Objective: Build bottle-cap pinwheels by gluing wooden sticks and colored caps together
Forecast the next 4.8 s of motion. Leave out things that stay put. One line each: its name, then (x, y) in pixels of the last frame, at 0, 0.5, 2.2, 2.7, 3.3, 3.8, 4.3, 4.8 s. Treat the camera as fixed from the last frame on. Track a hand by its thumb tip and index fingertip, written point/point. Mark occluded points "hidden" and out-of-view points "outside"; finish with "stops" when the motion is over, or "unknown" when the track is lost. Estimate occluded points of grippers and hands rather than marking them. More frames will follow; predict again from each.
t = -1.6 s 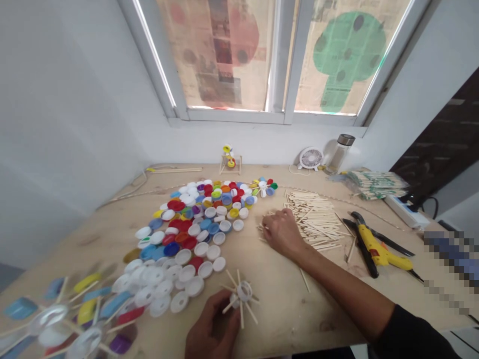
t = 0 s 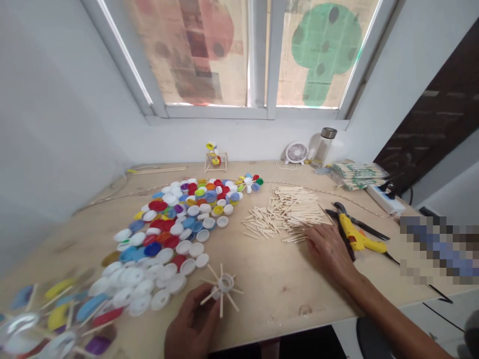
white cap hub with wooden spokes: (225, 284) (221, 288) stops
short wooden stick: hidden (254, 278) (258, 261) hidden hidden hidden hidden hidden
right hand: (310, 238)/(305, 242) (254, 280)/(251, 278) (263, 261)/(255, 262) (265, 228)/(260, 230) (313, 241)/(308, 241) (307, 238)/(309, 244) (305, 231)/(305, 236) (296, 226)/(296, 231)

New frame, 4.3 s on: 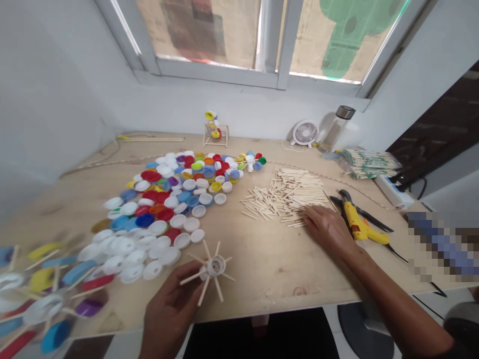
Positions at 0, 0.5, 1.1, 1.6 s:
white cap hub with wooden spokes: (216, 266) (216, 267) (215, 267) (217, 277)
long wooden stick: hidden hidden (324, 200) (257, 262)
right hand: (307, 217)/(306, 221) (299, 210)/(297, 215) (324, 205)/(322, 206) (281, 253)/(280, 251)

